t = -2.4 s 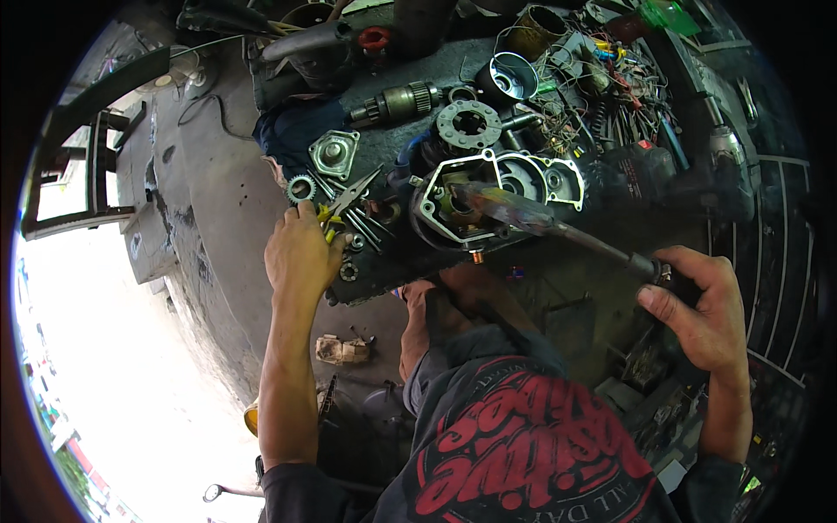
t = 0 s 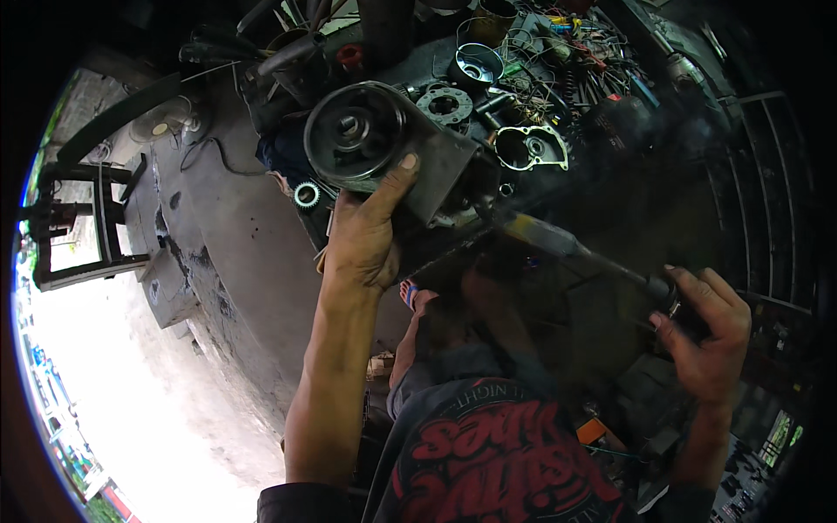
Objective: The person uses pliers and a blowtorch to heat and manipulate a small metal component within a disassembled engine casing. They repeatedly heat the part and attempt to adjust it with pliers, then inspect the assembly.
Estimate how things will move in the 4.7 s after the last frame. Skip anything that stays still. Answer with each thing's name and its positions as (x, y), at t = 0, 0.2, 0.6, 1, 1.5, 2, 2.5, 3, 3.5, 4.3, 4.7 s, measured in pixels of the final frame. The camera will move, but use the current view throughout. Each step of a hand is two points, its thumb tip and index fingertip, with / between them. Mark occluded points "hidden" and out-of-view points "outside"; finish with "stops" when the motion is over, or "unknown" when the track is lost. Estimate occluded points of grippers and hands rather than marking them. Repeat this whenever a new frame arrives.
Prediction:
long metal heating tool with black handle: (595, 258) (609, 228) (617, 214) (628, 204) (642, 197) (648, 194) (648, 188) (656, 186) (671, 178) (657, 181) (654, 180)
metal starter motor housing: (399, 150) (381, 139) (371, 126) (371, 117) (380, 105) (386, 94) (385, 76) (397, 62) (387, 57) stops
left hand: (409, 159)/(403, 143) (401, 145)/(389, 125) (395, 138)/(385, 120) (398, 123)/(389, 108) (401, 109)/(398, 91) (407, 99)/(398, 79) (400, 86)/(402, 68) (420, 66)/(401, 47) (400, 64)/(403, 38) (389, 66)/(403, 44) (359, 76)/(393, 48)
right hand: (660, 321)/(674, 268) (686, 296)/(701, 237) (708, 279)/(720, 221) (738, 274)/(745, 229) (750, 273)/(760, 238) (751, 274)/(763, 239) (748, 264)/(761, 232) (751, 261)/(767, 236) (755, 263)/(776, 239) stops

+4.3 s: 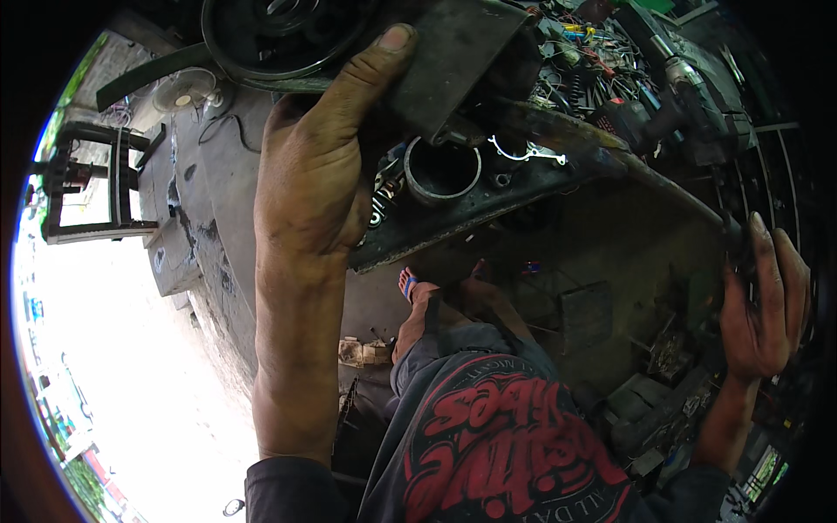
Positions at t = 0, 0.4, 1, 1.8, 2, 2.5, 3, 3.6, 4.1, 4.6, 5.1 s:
long metal heating tool with black handle: (641, 169) (639, 169) (636, 164) (638, 162) (637, 162) (638, 165) (674, 180) (654, 249) (629, 258) (617, 263) (602, 272)
metal starter motor housing: (379, 37) (377, 38) (379, 38) (380, 42) (379, 43) (382, 44) (374, 50) (362, 121) (371, 158) (377, 163) (399, 176)
left hand: (378, 44)/(397, 30) (356, 52)/(389, 34) (359, 48)/(387, 33) (359, 50)/(383, 35) (362, 51)/(379, 35) (362, 53)/(393, 40) (363, 49)/(382, 36) (324, 109)/(364, 95) (352, 134)/(379, 121) (417, 146)/(390, 119) (433, 160)/(422, 148)
right hand: (744, 257)/(760, 223) (749, 256)/(760, 228) (746, 253)/(760, 219) (746, 253)/(759, 214) (752, 256)/(762, 218) (754, 259)/(766, 222) (747, 265)/(766, 230) (651, 313)/(669, 291) (633, 312)/(646, 293) (623, 314)/(627, 300) (611, 321)/(613, 310)

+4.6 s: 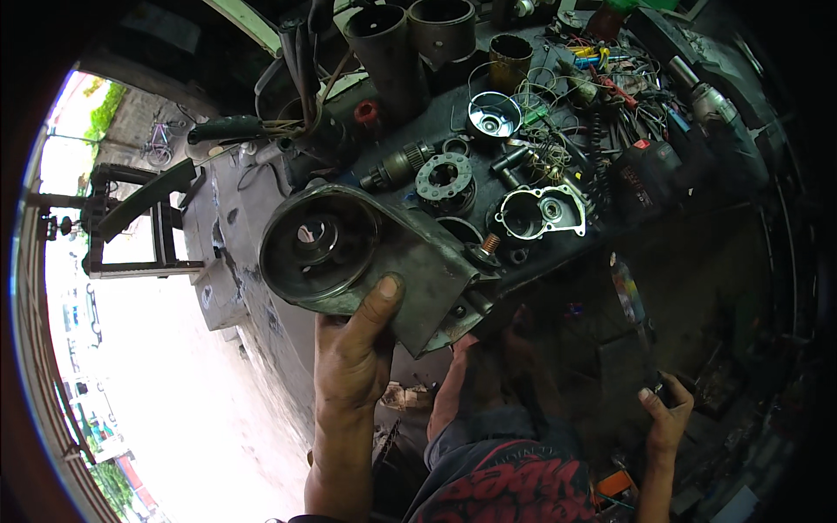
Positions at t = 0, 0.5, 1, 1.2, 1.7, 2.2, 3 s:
yellow-handled needle-nose pliers: hidden (348, 304) (348, 304) (348, 304) (348, 304) (355, 299) (363, 292)
long metal heating tool with black handle: (642, 335) (629, 341) (624, 338) (621, 337) (617, 331) (613, 326) hidden
metal starter motor housing: (377, 264) (407, 264) (403, 289) (405, 290) (412, 260) (417, 255) (455, 239)
left hand: (390, 281)/(371, 236) (425, 269)/(420, 244) (399, 289)/(418, 276) (414, 284)/(424, 269) (432, 259)/(426, 244) (436, 256)/(422, 252) (346, 332)/(329, 312)
right hand: (643, 393)/(651, 374) (632, 396)/(638, 380) (629, 392)/(633, 378) (628, 389)/(631, 376) (625, 385)/(628, 371) (622, 381)/(625, 366) (640, 387)/(653, 367)

